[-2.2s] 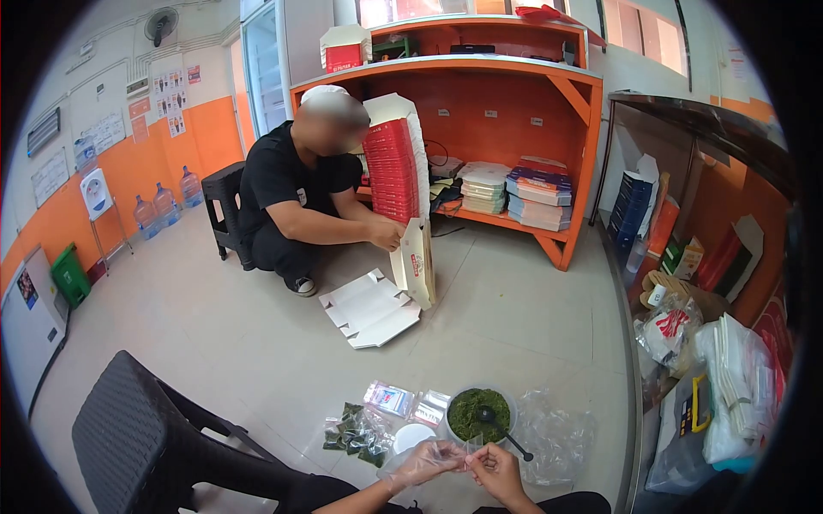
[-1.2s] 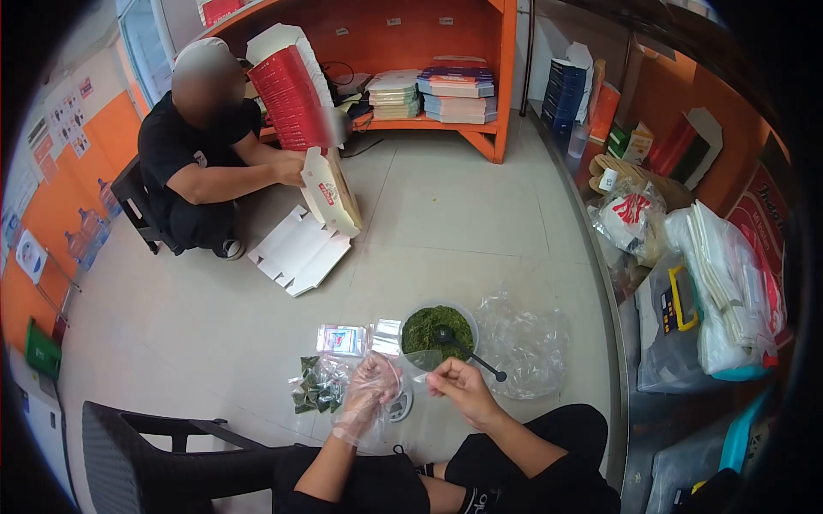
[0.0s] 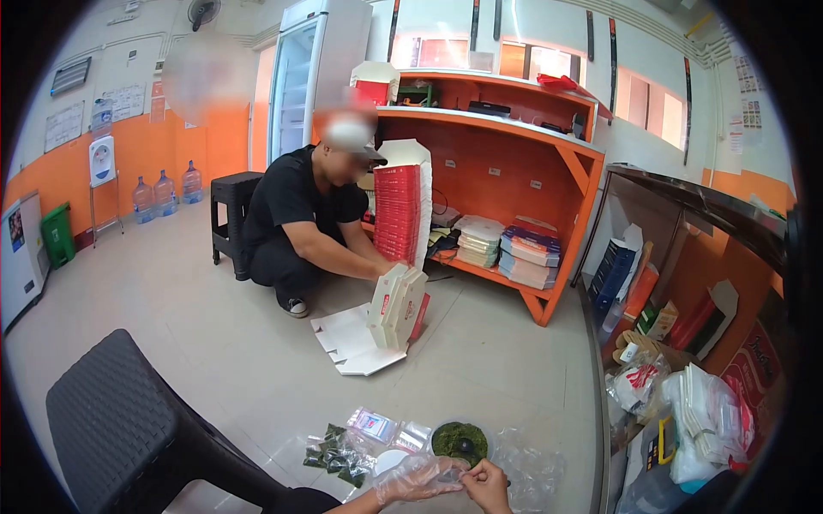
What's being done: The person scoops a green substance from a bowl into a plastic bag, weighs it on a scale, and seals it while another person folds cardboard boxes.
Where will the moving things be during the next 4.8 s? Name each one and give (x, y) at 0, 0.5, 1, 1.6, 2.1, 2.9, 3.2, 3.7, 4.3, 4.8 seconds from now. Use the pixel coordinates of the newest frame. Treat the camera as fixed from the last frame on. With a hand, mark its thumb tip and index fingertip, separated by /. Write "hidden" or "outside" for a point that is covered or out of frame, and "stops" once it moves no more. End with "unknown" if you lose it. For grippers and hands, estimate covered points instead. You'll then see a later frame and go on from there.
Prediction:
small clear zip bag: (446, 477) (384, 442) (377, 438) (379, 441) (379, 442) (379, 441) (379, 443) (423, 431) (467, 427) (462, 431)
black long-handled spoon: (473, 455) (481, 461) (484, 447) (481, 444) (489, 454) (485, 462) (495, 462) (511, 439) (516, 429) (508, 436)
left hand: (454, 493)/(464, 465) (410, 432)/(401, 414) (407, 425)/(398, 408) (415, 439)/(407, 413) (410, 434)/(397, 419) (414, 437)/(400, 420) (413, 439)/(400, 423) (446, 435)/(449, 415) (482, 434)/(487, 404) (484, 433)/(476, 414)
right hand: (461, 474)/(469, 478) (496, 474)/(511, 462) (497, 449)/(497, 445) (488, 460)/(488, 452) (496, 461)/(493, 457) (505, 463)/(496, 463) (511, 464)/(502, 463) (539, 446)/(530, 444) (538, 428)/(529, 429) (519, 440)/(521, 434)

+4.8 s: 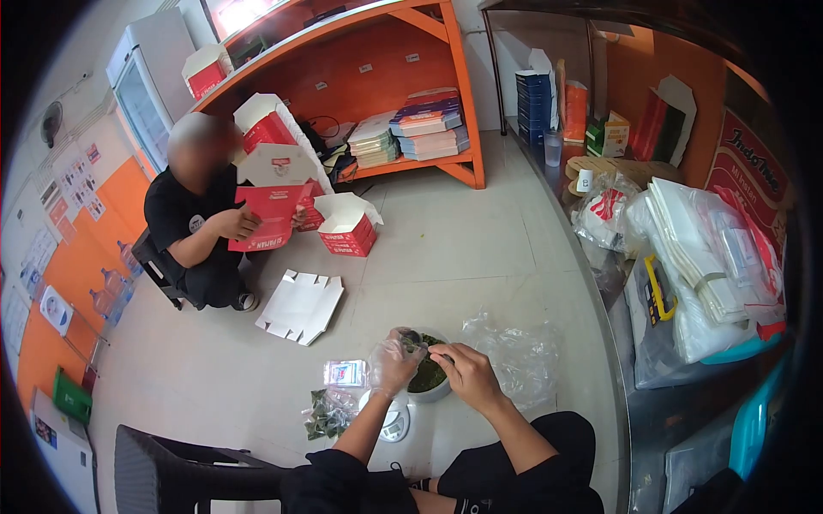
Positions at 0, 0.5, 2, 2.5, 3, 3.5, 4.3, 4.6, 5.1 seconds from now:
small clear zip bag: (409, 350) (408, 350) (371, 401) (364, 389) (381, 414) stops
black long-handled spoon: (431, 351) (426, 356) (443, 370) (430, 371) stops
left hand: (426, 347)/(407, 329) (427, 346)/(406, 340) (387, 391)/(367, 386) (370, 401)/(348, 389) (272, 388)/(259, 392) (277, 386)/(268, 388) (273, 386)/(265, 388) (271, 386)/(265, 388) (278, 385)/(272, 386)
right hand: (435, 357)/(436, 349) (434, 374)/(432, 365) (461, 371)/(467, 364) (366, 404)/(372, 400) (389, 416)/(394, 415) (402, 419)/(403, 419) (420, 447)/(419, 448) (419, 447)/(418, 448) (401, 414)/(407, 413)

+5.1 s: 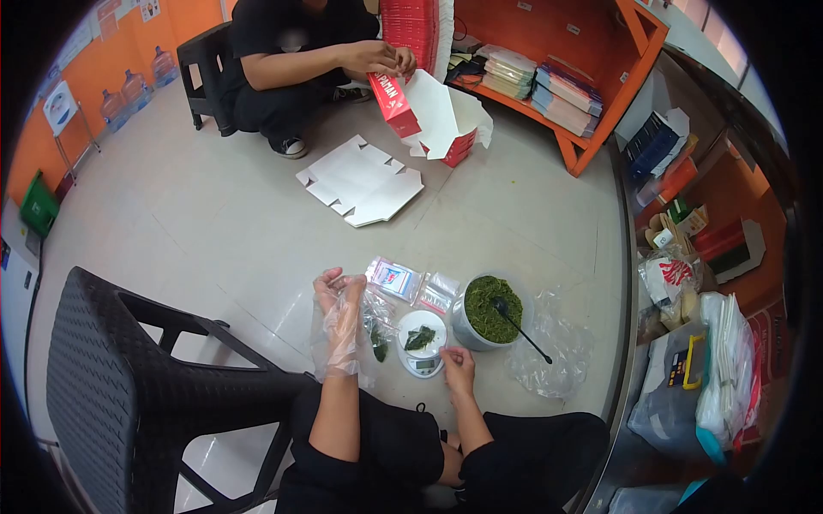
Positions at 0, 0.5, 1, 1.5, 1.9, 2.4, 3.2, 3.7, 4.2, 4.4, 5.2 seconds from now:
small clear zip bag: (423, 338) (475, 342) (522, 334) (509, 354) (499, 346) (497, 356) (496, 349) (499, 344) (496, 353) (491, 345) hidden
left hand: (361, 275)/(335, 269) (454, 337)/(457, 318) (492, 342)/(487, 341) (510, 350)/(510, 340) (487, 324)/(489, 328) (496, 333)/(494, 332) (492, 330)/(490, 331) (481, 324)/(478, 323) (490, 333)/(485, 334) (443, 312)/(435, 307) (282, 270)/(292, 268)
right hand: (444, 352)/(448, 353) (504, 337)/(503, 333) (550, 328)/(548, 324) (531, 345)/(531, 339) (519, 336)/(521, 336) (507, 340)/(509, 338) (505, 344)/(505, 344) (518, 348)/(523, 353) (517, 354)/(520, 358) (510, 358)/(510, 357) (438, 292)/(437, 291)

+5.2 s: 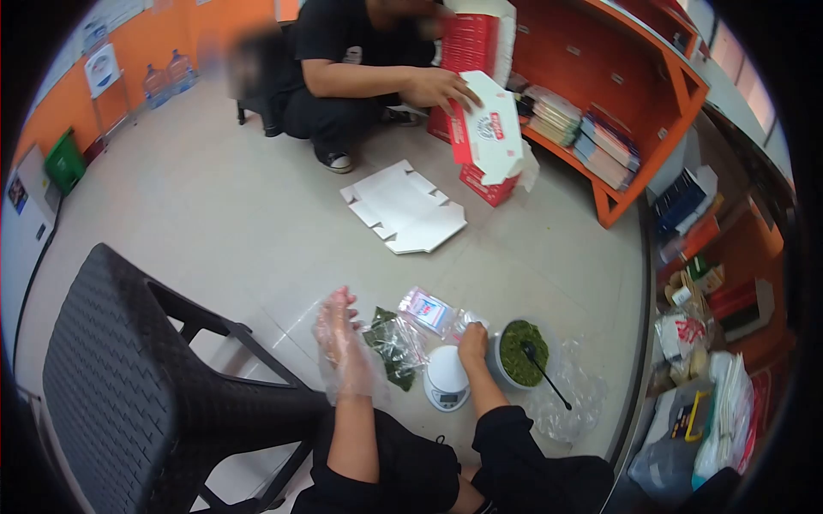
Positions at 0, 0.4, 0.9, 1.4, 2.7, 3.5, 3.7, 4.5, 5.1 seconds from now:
small clear zip bag: hidden hidden (456, 329) (465, 327) (529, 411) (530, 394) (547, 381) (530, 397) (510, 390)
left hand: (337, 292)/(345, 290) (397, 297)/(400, 297) (419, 296)/(419, 295) (428, 303)/(422, 300) (531, 406)/(529, 407) (524, 392)/(522, 386) (531, 391)/(529, 383) (527, 403)/(518, 373) (536, 391)/(528, 367)
right hand: (470, 330)/(469, 329) (472, 328)/(469, 329) (471, 323)/(469, 324) (481, 311)/(479, 313) (534, 417)/(536, 418) (534, 411)/(538, 412) (561, 391)/(558, 386) (542, 403)/(551, 403) (556, 390)/(567, 377)

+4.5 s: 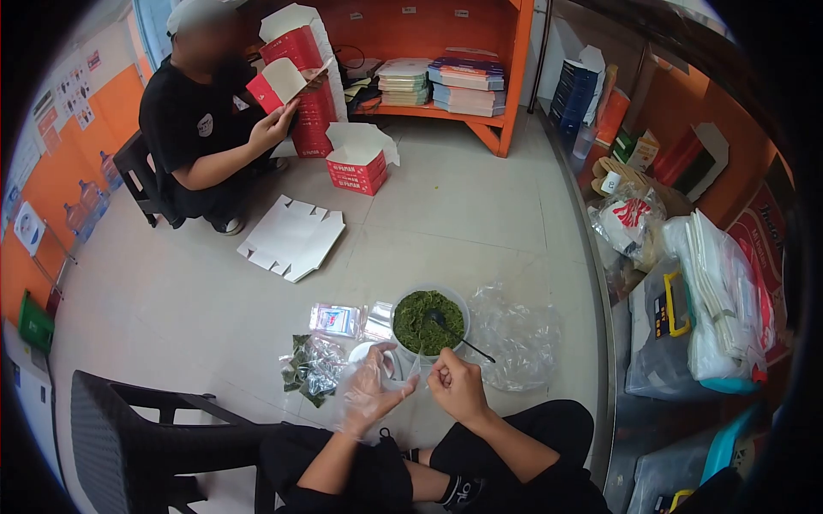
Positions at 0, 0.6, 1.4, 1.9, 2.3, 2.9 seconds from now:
black long-handled spoon: (463, 341) (459, 335) (467, 331) (471, 315) (481, 312) (477, 311)
small clear zip bag: (414, 370) (375, 372) (361, 367) stops
left hand: (413, 378)/(391, 351) (407, 364)/(388, 343) (387, 357)/(369, 339) stops
right hand: (433, 372)/(441, 369) (464, 348)/(473, 331) (494, 313)/(491, 322) (502, 301)/(496, 308) (505, 301)/(500, 307) (508, 305)/(500, 310)

